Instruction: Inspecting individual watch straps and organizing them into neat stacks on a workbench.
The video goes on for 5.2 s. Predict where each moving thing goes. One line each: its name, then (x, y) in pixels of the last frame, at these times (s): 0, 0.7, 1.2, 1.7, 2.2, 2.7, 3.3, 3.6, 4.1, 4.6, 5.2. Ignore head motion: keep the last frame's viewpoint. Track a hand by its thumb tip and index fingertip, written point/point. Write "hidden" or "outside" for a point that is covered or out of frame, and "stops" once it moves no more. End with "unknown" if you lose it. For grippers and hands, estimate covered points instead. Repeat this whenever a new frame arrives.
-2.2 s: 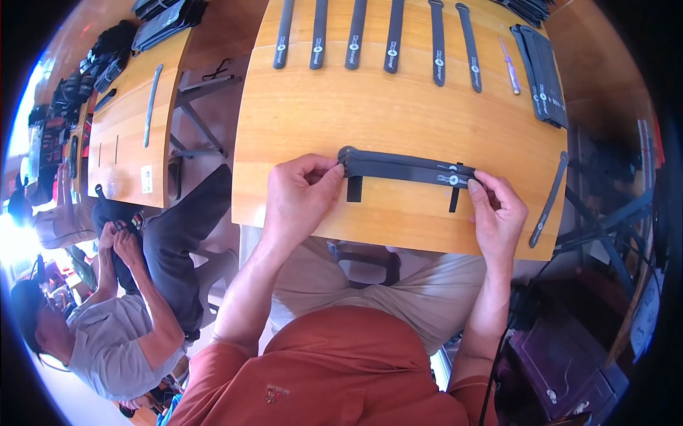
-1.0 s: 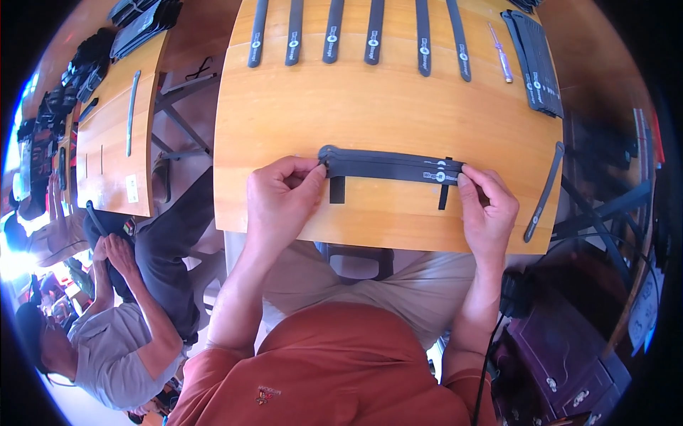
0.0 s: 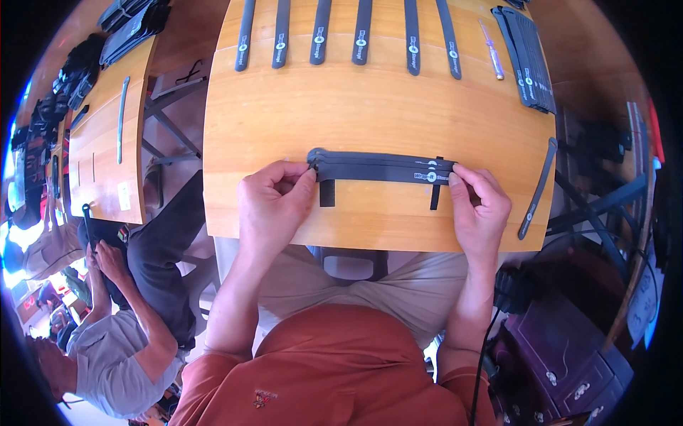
dark gray strap with white logo: (540, 189) (540, 189) (540, 189) (540, 189) (540, 189) (540, 182) (501, 227) (384, 284) (388, 243) (384, 192) (384, 175)
left hand: (311, 174)/(310, 175) (309, 172)/(309, 174) (311, 169)/(307, 169) (315, 175)/(307, 160) (331, 201)/(326, 158) (308, 196)/(294, 159) (420, 309)/(422, 287) (390, 272)/(406, 259) (325, 238)/(329, 238) (314, 189)/(317, 186) (311, 170)/(313, 167)
right hand: (453, 177)/(456, 168) (453, 176)/(456, 169) (453, 174)/(454, 169) (453, 169)/(454, 164) (392, 209)/(414, 169) (520, 206)/(532, 203) (484, 284)/(494, 273) (423, 304)/(428, 301) (444, 241)/(446, 225) (452, 197)/(455, 185) (453, 182)/(454, 168)

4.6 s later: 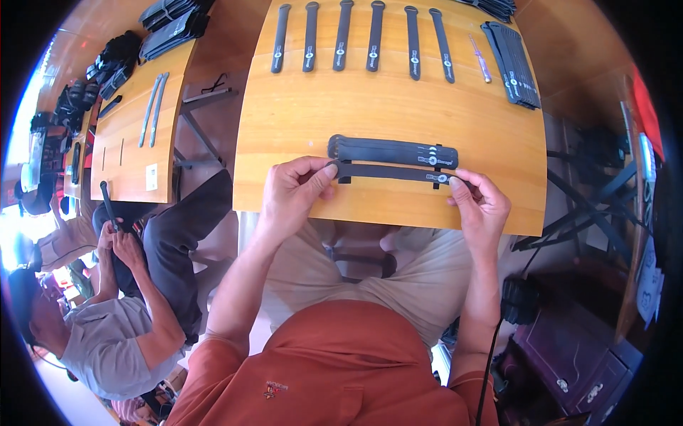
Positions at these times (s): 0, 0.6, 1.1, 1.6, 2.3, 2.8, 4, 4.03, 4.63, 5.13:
left hand: (333, 170)/(336, 170) (331, 157)/(333, 156) stops

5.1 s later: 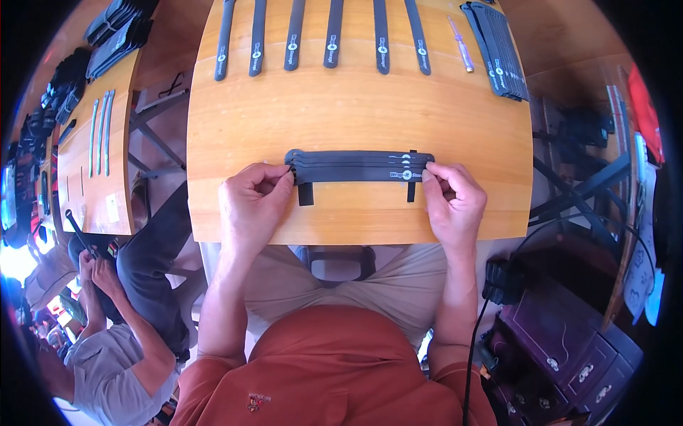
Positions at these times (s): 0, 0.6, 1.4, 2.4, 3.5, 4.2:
dark gray strap with white logo: (418, 33) (418, 33) (418, 33) (419, 17) (365, 287) (368, 219)
left hand: (287, 176)/(286, 175) (290, 172)/(284, 170) (288, 177)/(290, 167) (293, 192)/(289, 168) (283, 270)/(295, 260) (297, 208)/(295, 200)
right hand: (428, 174)/(429, 169) (431, 173)/(433, 166) (330, 206)/(344, 162) (430, 53)/(435, 56) (428, 253)/(427, 258) (438, 212)/(442, 203)

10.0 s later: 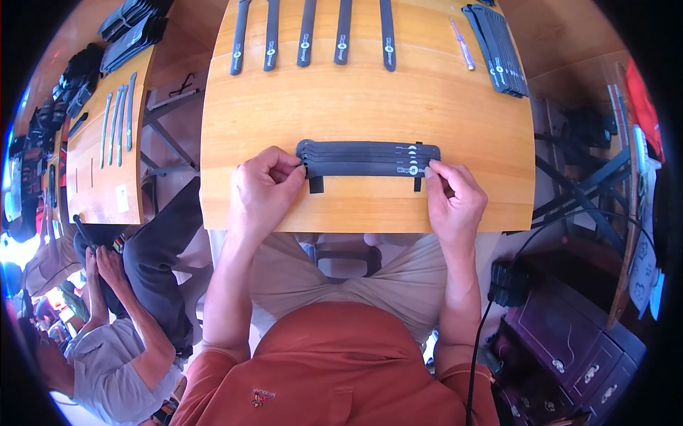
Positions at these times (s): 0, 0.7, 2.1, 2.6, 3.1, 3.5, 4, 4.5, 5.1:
dark gray strap with white logo: (367, 168) (366, 171) (367, 191) (367, 191) (367, 191) (367, 191) (367, 191) hidden hidden
dark gray strap with white logo: (387, 30) (387, 30) (387, 30) (403, 19) (305, 251) (299, 267) (358, 217) (369, 182) (364, 177)
left hand: (299, 171)/(295, 166) (299, 168)/(295, 163) (326, 204)/(312, 155) (329, 207)/(314, 158) (342, 217)/(353, 180) (300, 223)/(319, 206) (290, 190)/(297, 184) (304, 174)/(305, 171) (304, 173)/(304, 172)
right hand: (432, 171)/(434, 165) (433, 166)/(432, 159) (405, 117)/(416, 105) (420, 65)/(425, 61) (424, 235)/(418, 231) (396, 238)/(399, 227) (433, 192)/(429, 190) (438, 175)/(438, 167) (437, 172)/(436, 166)

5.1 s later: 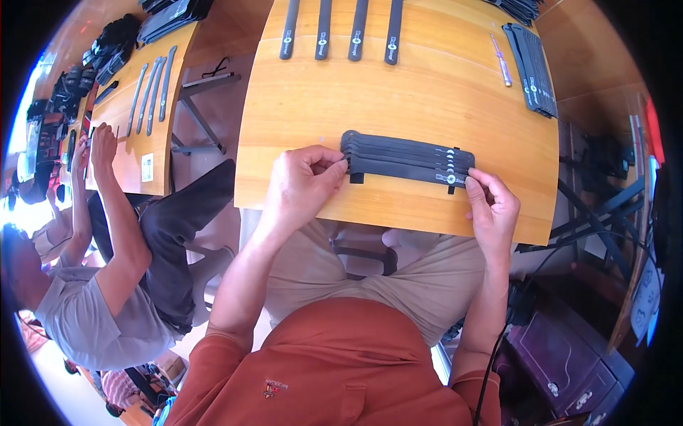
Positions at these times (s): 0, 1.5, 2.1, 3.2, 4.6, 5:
dark gray strap with white logo: (408, 171) (412, 167) (412, 167) (412, 177) (395, 189) (395, 189)
dark gray strap with white logo: (395, 28) (395, 28) (395, 28) (395, 28) (403, 23) (344, 231)
left hand: (343, 164)/(342, 163) (339, 165)/(338, 166) (338, 165)/(337, 167) (338, 162)/(339, 154) (349, 203)/(346, 163) (338, 176)/(361, 168)
right hand: (469, 179)/(468, 173) (465, 178)/(469, 172) (464, 178)/(468, 173) (465, 174)/(469, 170) (409, 58)/(413, 52) (402, 242)/(412, 229)

